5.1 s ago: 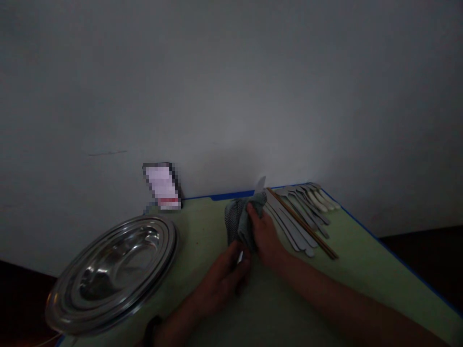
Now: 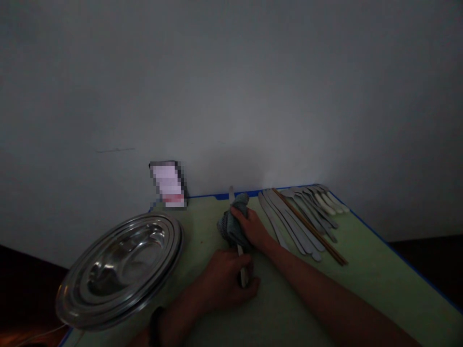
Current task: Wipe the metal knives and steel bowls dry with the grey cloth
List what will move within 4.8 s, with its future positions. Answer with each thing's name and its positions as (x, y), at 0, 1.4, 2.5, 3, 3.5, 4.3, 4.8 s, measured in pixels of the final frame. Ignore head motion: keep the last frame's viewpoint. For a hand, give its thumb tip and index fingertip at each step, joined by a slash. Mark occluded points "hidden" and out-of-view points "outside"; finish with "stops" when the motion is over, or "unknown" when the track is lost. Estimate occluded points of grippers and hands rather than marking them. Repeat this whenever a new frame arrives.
left hand: (253, 282)/(249, 279) (252, 275)/(255, 277) (246, 271)/(257, 273) (246, 271)/(257, 273) (248, 269)/(257, 273) (248, 270)/(256, 269) (248, 271)/(256, 268)
right hand: (231, 208)/(231, 218) (237, 203)/(234, 213) (244, 199)/(235, 204) (245, 202)/(239, 205) (242, 203)/(236, 203) (249, 200)/(241, 206) (243, 204)/(239, 208)

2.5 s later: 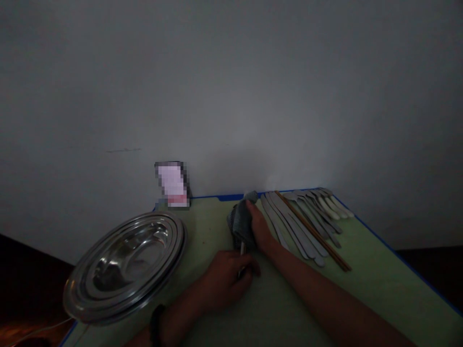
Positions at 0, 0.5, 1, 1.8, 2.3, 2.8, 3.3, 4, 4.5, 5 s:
metal table knife: (243, 241) (243, 240) (243, 242) (245, 241) (245, 238) (245, 238) (243, 237) (244, 232) stops
left hand: (248, 272)/(260, 275) (248, 273)/(259, 275) (250, 270)/(259, 275) (250, 271)/(258, 271) (250, 272)/(258, 270) (251, 266)/(262, 252) (247, 259)/(248, 243) (243, 253)/(243, 231) (243, 251)/(245, 238) (245, 250)/(250, 245)

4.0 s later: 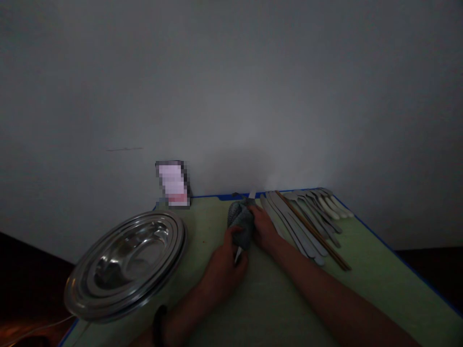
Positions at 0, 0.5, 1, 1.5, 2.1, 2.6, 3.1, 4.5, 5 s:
metal table knife: (244, 231) (244, 231) (244, 231) (246, 231) (242, 230) (243, 231) (241, 224) (252, 227) (248, 215)
left hand: (243, 252)/(242, 231) (243, 251)/(245, 238) (245, 250)/(249, 244) (247, 248)/(249, 241) (246, 243)/(241, 236) (249, 248)/(247, 234) (245, 239)/(237, 227) (254, 271)/(258, 246) (247, 250)/(244, 243)

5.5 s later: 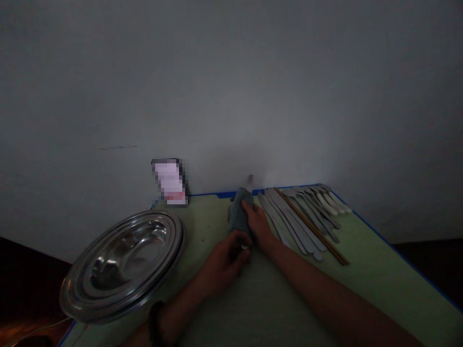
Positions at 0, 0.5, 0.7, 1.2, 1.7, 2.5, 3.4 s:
grey cloth: (241, 216) (242, 218) (242, 218) (235, 215) (238, 190) (232, 219) (256, 173)
metal table knife: (247, 212) (245, 217) (246, 217) (241, 215) (239, 230) (239, 234) (251, 231)
left hand: (249, 252)/(249, 248) (246, 253)/(239, 255) (247, 254)/(242, 265) (243, 240)/(244, 271) (243, 241)/(244, 262) (242, 243)/(239, 265) (251, 255)/(249, 283)

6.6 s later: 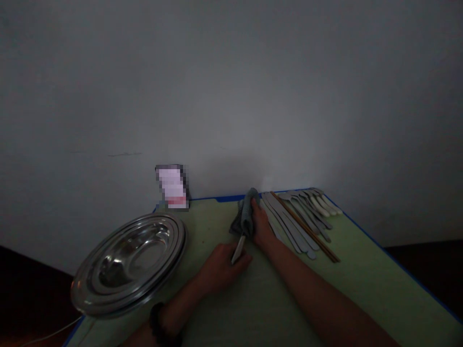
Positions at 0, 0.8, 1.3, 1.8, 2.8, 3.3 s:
grey cloth: (245, 214) (246, 216) (239, 216) (234, 218) stops
metal table knife: (243, 234) (247, 235) (241, 215) (239, 212) (242, 207) (239, 217)
left hand: (249, 256)/(240, 267) (251, 266)/(245, 278) (244, 247)/(237, 266) (246, 243)/(237, 267) (243, 235)/(239, 259) (250, 242)/(243, 269)
right hand: (252, 198)/(244, 202) (253, 198)/(244, 207) (239, 203)/(238, 207) (232, 209)/(235, 209) (239, 205)/(234, 208) (237, 203)/(234, 209)

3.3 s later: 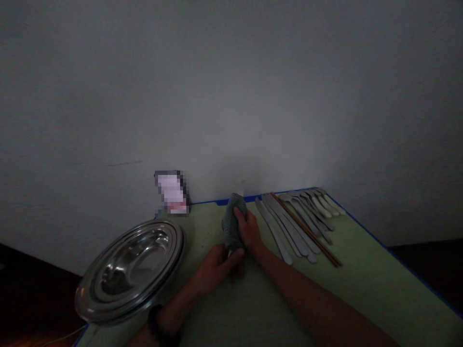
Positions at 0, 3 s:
grey cloth: (232, 221) (250, 209)
metal table knife: (237, 222) (243, 238)
right hand: (235, 207)/(233, 213) (256, 191)/(247, 202)

